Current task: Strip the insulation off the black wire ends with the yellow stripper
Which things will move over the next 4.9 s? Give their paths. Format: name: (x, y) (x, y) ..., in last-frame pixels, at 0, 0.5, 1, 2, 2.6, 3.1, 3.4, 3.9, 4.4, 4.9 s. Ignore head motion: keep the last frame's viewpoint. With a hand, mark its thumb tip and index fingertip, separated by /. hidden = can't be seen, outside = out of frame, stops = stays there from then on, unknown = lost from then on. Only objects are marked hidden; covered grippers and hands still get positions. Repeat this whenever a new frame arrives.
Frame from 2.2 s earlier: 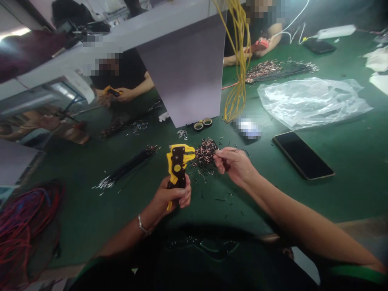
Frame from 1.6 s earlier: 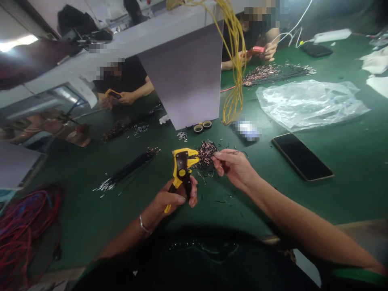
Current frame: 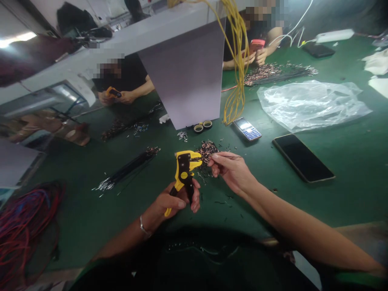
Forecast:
yellow and black wire stripper: (184, 175) (183, 176) (181, 174) (181, 172) (186, 172) (189, 173) (190, 169) (197, 168) (220, 164) (228, 162)
thin black wire: (216, 161) (215, 162) (214, 163) (216, 163) (210, 172) (204, 179) (202, 175) (191, 175) (178, 175) (164, 174)
left hand: (185, 207)/(198, 186) (187, 204)/(196, 189) (192, 196)/(191, 190) (191, 195)/(194, 180) (197, 191)/(198, 178) (199, 179)/(202, 186) (197, 173)/(202, 172) (204, 171)/(208, 169) (154, 164)/(173, 157) (168, 168)/(171, 167)
right hand: (211, 156)/(213, 159) (210, 157)/(212, 161) (209, 159)/(210, 162) (210, 157)/(211, 162) (203, 167)/(203, 172) (196, 183)/(199, 189) (203, 189)/(201, 174) (199, 198)/(196, 163) (237, 183)/(216, 165) (260, 192)/(227, 168)

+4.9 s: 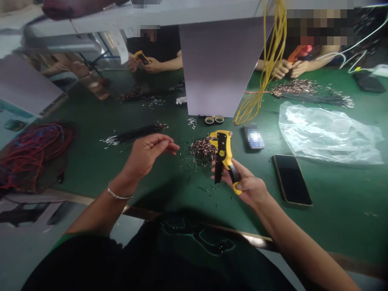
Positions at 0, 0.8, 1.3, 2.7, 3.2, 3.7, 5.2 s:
yellow and black wire stripper: (222, 155) (208, 166) (210, 159) (211, 162) stops
thin black wire: (165, 145) (167, 152) (172, 140) (175, 147) (176, 148) (178, 149) (180, 149)
left hand: (170, 141)/(172, 142) (174, 153)/(175, 155) (175, 139)/(179, 142) (179, 146)/(184, 150) (180, 147)/(184, 150) (182, 148)/(186, 152) (184, 148)/(187, 153)
right hand: (238, 188)/(220, 160) (215, 194)/(202, 170) (208, 185)/(202, 163) (207, 183)/(202, 166) (206, 181)/(202, 166) (206, 181)/(202, 167) (205, 175)/(207, 172)

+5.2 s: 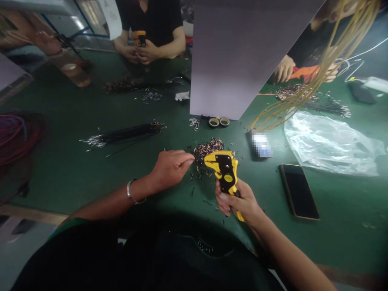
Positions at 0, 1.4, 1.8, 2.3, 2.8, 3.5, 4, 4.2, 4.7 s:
left hand: (192, 158)/(194, 163) (190, 156)/(192, 163) (191, 159)/(191, 168) (193, 160)/(195, 166) (194, 162)/(194, 172) (194, 162)/(197, 164) (195, 160)/(196, 162) stops
right hand: (220, 195)/(220, 188) (225, 203)/(213, 181) (224, 202)/(214, 181) (224, 201)/(214, 182) (223, 201)/(215, 184) (220, 199)/(218, 191) (218, 198)/(219, 194) (217, 199)/(218, 193) (221, 194)/(222, 188)

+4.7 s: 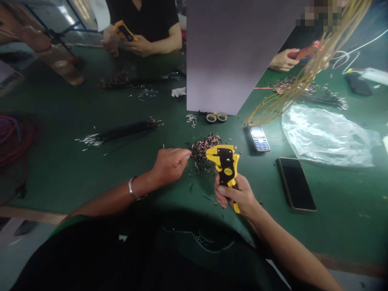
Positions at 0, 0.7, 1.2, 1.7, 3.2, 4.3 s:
yellow and black wire stripper: (228, 172) (227, 173) (227, 178) (225, 180) (223, 185) (221, 181)
left hand: (191, 154)/(194, 157) (189, 155)/(192, 159) (190, 158)/(195, 158) (193, 159)/(197, 160) (196, 162)/(199, 160) (197, 160)/(197, 161)
right hand: (220, 190)/(221, 184) (223, 193)/(215, 175) (225, 201)/(213, 180) (224, 205)/(211, 183) (213, 198)/(215, 193) (210, 194)/(213, 189)

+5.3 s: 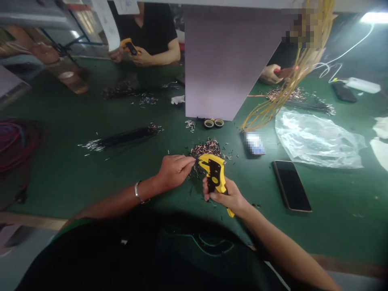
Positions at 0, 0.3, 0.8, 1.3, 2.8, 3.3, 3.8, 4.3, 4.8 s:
yellow and black wire stripper: (215, 180) (223, 174) (219, 176) (220, 179) (222, 185) (233, 175) (228, 171) stops
thin black wire: (188, 159) (183, 156) (175, 150) (180, 157) (184, 163) (182, 161) (185, 163) (196, 170) (203, 173)
left hand: (194, 162)/(195, 163) (188, 157)/(191, 160) (184, 152)/(187, 152) (188, 156)/(191, 158) (193, 163)/(193, 165) (190, 158)/(191, 161) (191, 161)/(192, 164) (201, 166)/(201, 175) (211, 170)/(207, 180)
right hand: (209, 194)/(205, 182) (216, 186)/(213, 172) (213, 189)/(209, 177) (212, 198)/(207, 183) (209, 197)/(211, 194) (219, 191)/(219, 184) (218, 188)/(214, 174) (217, 187)/(213, 173) (215, 185)/(217, 178)

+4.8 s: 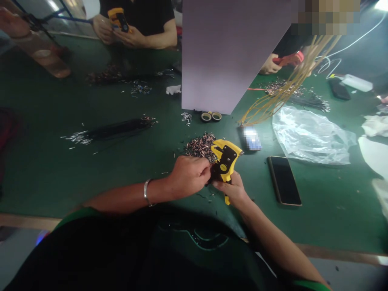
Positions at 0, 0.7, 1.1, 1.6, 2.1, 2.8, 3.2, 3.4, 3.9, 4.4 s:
yellow and black wire stripper: (224, 167) (222, 171) (221, 172) (225, 172) (231, 171) (227, 175) (227, 176) (227, 177) stops
thin black wire: (199, 169) (199, 170) (200, 171) (201, 169) (194, 153) stops
left hand: (208, 167)/(204, 176) (208, 168)/(205, 179) (208, 169)/(205, 179) (206, 166)/(207, 174) (203, 153)/(207, 154) (204, 152)/(206, 155) (204, 153)/(207, 156) (205, 154)/(207, 158) (205, 154)/(206, 160) (202, 154)/(206, 156)
right hand: (212, 182)/(213, 174) (210, 179)/(211, 176) (211, 178)/(213, 179) (210, 177)/(215, 178) (219, 185)/(215, 176) (218, 194)/(211, 181) (220, 196)/(210, 183) (219, 196)/(211, 185) (217, 194)/(212, 187) (215, 191)/(214, 187)

